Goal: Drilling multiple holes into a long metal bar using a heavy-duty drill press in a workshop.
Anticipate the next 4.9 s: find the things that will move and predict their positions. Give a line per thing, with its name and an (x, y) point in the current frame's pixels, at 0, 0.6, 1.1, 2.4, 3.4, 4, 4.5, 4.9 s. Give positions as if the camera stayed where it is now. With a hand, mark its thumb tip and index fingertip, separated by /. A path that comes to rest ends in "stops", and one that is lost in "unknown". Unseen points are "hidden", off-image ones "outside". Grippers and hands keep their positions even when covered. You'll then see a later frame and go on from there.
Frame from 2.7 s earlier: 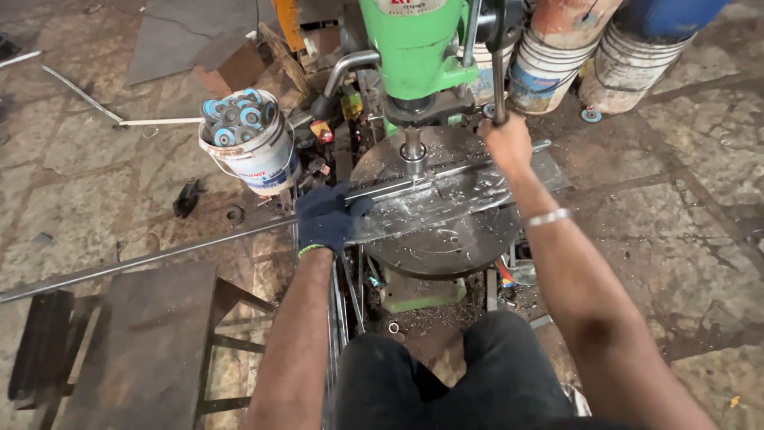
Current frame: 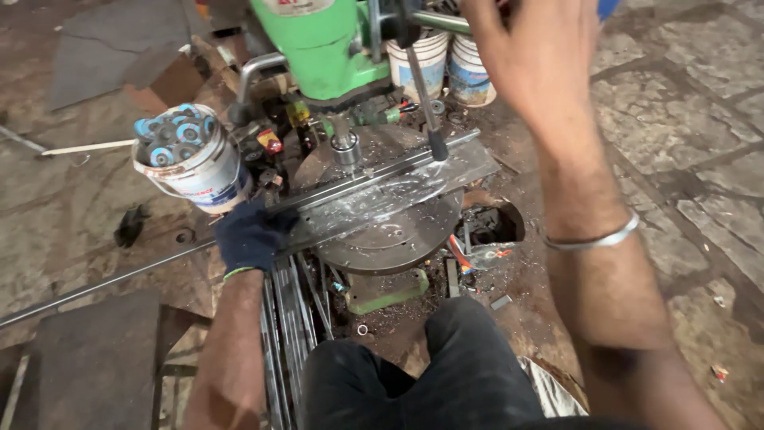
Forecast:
long metal bar: (233, 235) (245, 230) (248, 228) (241, 240) (238, 231) (240, 234) (274, 221) (279, 218)
drill press feed handle with black knobs: (448, 24) (445, 63) (440, 69) (438, 90) (444, 91) (456, 36) stops
left hand: (298, 215)/(269, 214) (302, 210)/(273, 206) (318, 205)/(286, 212) (324, 213)/(292, 217) (319, 206)/(293, 202) (275, 214)/(273, 204) (286, 217)/(261, 200) (265, 222)/(247, 207)
right hand: outside (466, 112)/(490, 106) (455, 119)/(480, 114) (434, 119)/(451, 128) (447, 149)/(468, 157) (520, 20)/(555, 7) (515, 12)/(530, 34) (511, 25)/(527, 46)

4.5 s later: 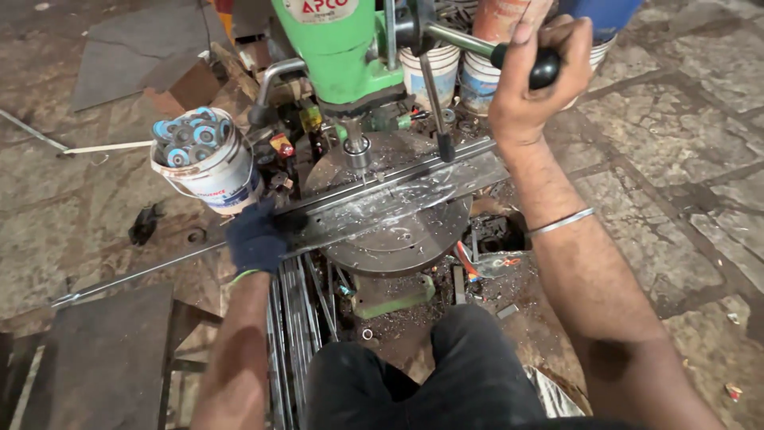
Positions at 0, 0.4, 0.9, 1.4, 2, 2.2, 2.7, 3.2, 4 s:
long metal bar: (284, 225) (289, 222) (310, 212) (323, 204) (333, 201) (336, 198) (340, 198) (345, 197) (332, 205)
drill press feed handle with black knobs: (468, 43) (469, 46) (460, 52) (459, 57) (454, 60) (452, 68) (452, 76) (456, 74) (444, 100)
left hand: (296, 221)/(273, 204) (276, 225)/(259, 210) (307, 215)/(279, 201) (306, 211)/(283, 209) (302, 213)/(280, 202) (305, 212)/(281, 206) (323, 204)/(299, 206) (321, 209)/(299, 210) (318, 217)/(296, 211)
right hand: (529, 27)/(544, 49) (525, 40)/(540, 60) (513, 48)/(531, 67) (504, 73)/(518, 94) (481, 103)/(494, 103) (477, 114)/(491, 112) (468, 123)/(490, 116) (469, 124)/(494, 124) (434, 128)/(451, 140)

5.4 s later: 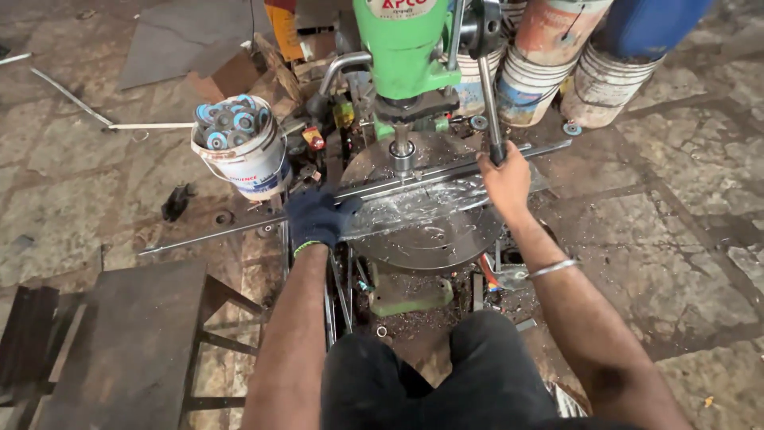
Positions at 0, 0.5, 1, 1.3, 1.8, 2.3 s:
long metal bar: (362, 197) (363, 200) (349, 204) (333, 211) (343, 214) (349, 207)
drill press feed handle with black knobs: (491, 105) (514, 95) (512, 26) (497, 52) stops
left hand: (362, 202)/(339, 190) (361, 203)/(341, 196) (361, 209)/(337, 199) (359, 208)/(336, 196) (355, 213)/(333, 205) (362, 215)/(335, 208)
right hand: (481, 154)/(494, 156) (518, 149)/(537, 149) outside (557, 126)/(555, 123) (508, 165)/(512, 155) (482, 166)/(492, 155)

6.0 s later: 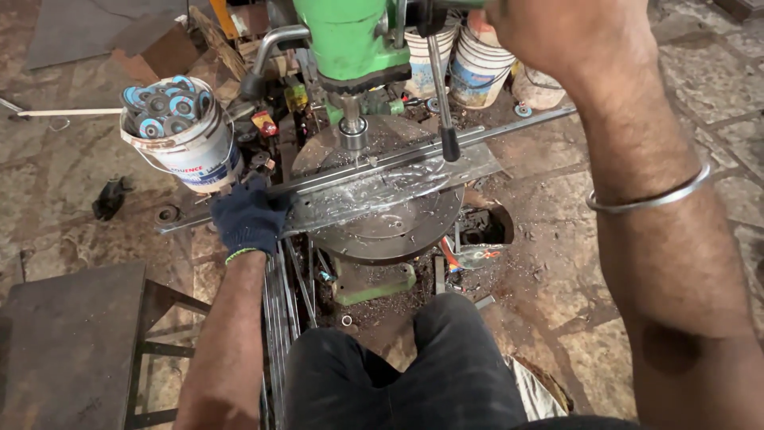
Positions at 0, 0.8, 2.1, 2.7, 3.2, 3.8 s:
long metal bar: (368, 172) (379, 168) (381, 169) (379, 170) (377, 171) (388, 169)
drill press feed handle with black knobs: hidden (472, 45) (472, 57) (485, 57) (464, 67) (459, 77)
left hand: (296, 195)/(262, 182) (297, 196)/(273, 190) (316, 193)/(287, 183) (321, 189)/(288, 188) (319, 191)/(283, 184) (323, 195)/(287, 189)

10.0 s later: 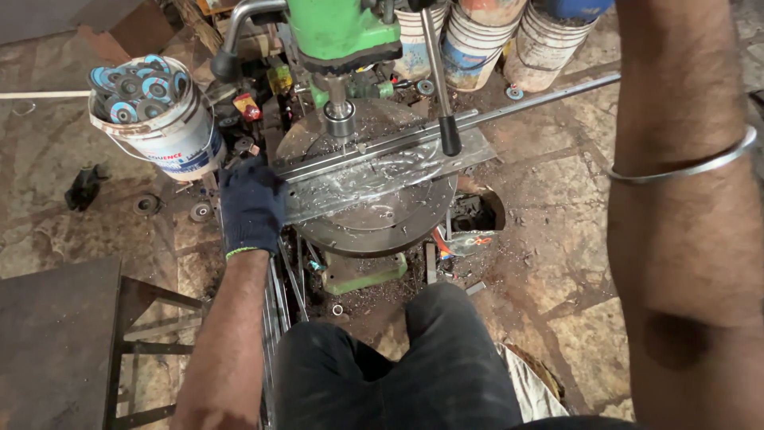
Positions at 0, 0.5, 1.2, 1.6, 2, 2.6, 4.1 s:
long metal bar: (424, 136) (421, 134) (438, 133) (439, 132) (435, 133) (429, 133) (452, 124)
drill press feed handle with black knobs: hidden (451, 2) (464, 41) (468, 46) (466, 43) (464, 40) (444, 57)
left hand: (288, 184)/(278, 179) (287, 179)/(279, 164) (312, 175)/(289, 168) (311, 172)/(294, 171) (310, 173)/(286, 167) stops

